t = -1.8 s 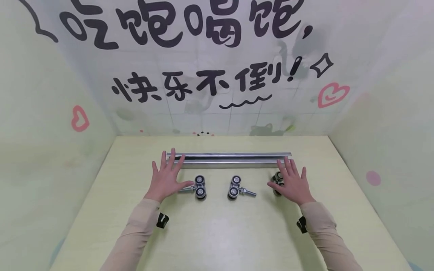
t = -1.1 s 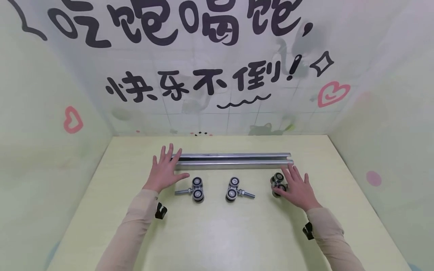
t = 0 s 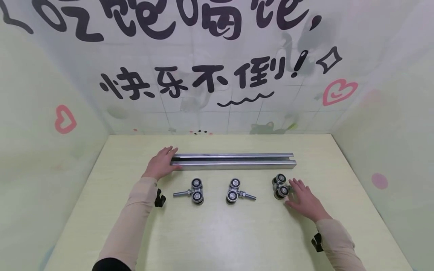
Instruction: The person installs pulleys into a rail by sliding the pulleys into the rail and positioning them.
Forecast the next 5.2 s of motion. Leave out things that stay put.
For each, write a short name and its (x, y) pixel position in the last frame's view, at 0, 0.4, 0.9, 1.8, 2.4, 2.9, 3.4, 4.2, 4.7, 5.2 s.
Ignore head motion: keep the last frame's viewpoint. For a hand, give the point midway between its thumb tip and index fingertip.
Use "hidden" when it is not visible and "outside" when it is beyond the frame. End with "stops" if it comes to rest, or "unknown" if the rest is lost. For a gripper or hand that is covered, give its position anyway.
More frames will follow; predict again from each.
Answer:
right hand: (281, 190) (285, 190) (288, 188) (290, 187) (286, 183) (278, 178) stops

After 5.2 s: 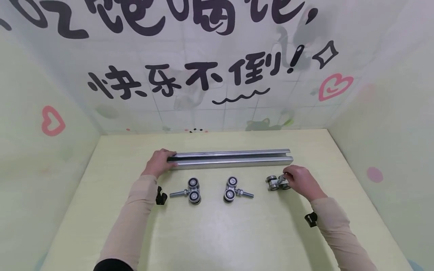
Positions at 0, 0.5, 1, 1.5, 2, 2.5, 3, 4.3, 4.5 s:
four-wheel metal pulley with bolt: (278, 182) (293, 175) (306, 170) (307, 163) (302, 157) (300, 156) (298, 156) (287, 154) (284, 155)
right hand: (278, 175) (292, 168) (305, 163) (306, 156) (302, 150) (298, 148) (294, 148) (283, 148) (280, 149)

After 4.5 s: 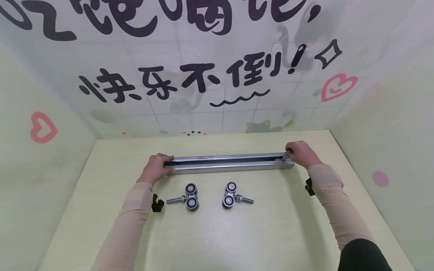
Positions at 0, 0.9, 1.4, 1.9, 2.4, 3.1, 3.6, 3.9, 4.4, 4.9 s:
four-wheel metal pulley with bolt: (285, 158) (273, 158) (273, 157) (273, 157) (273, 157) (277, 156) (276, 156) hidden hidden hidden
right hand: (281, 152) (267, 153) (272, 160) stops

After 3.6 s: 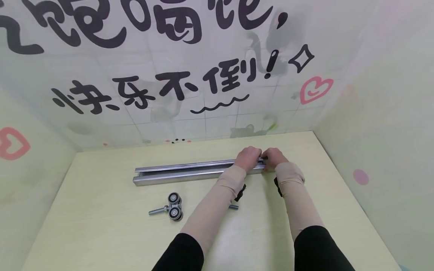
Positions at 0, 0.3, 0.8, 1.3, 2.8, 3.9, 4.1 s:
four-wheel metal pulley with bolt: (260, 159) hidden hidden hidden (189, 166) (158, 168) (151, 169)
left hand: (251, 158) (246, 158) (233, 159) (225, 160) (183, 164) (153, 166) (146, 166)

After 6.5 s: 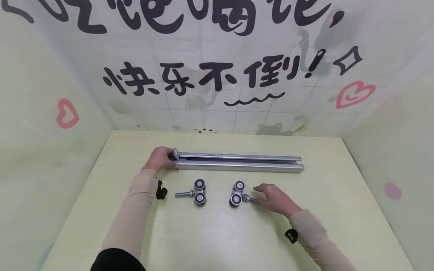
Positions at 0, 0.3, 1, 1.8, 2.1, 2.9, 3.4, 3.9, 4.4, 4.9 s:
four-wheel metal pulley with bolt: (239, 194) (239, 195) (237, 192) (239, 195) (237, 197) (236, 195) (236, 196) (238, 194) (264, 186) (291, 183)
right hand: (248, 195) (248, 203) (246, 193) (234, 189) (234, 189) (233, 190) (232, 190) (236, 187) (262, 178) (293, 175)

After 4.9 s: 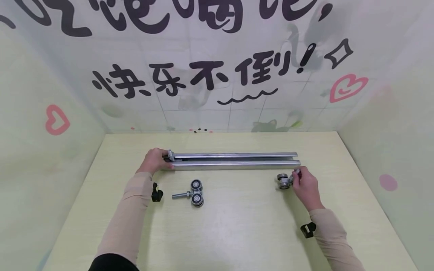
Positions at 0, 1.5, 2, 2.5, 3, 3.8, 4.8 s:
four-wheel metal pulley with bolt: (288, 180) (306, 160) (301, 159) (301, 159) (290, 157) (268, 157) (267, 156)
left hand: (167, 161) (166, 161) (167, 161) (167, 161) (167, 161) (167, 160) (177, 143)
right hand: (288, 172) (306, 152) (301, 151) (299, 152) (286, 151) (263, 154) (272, 159)

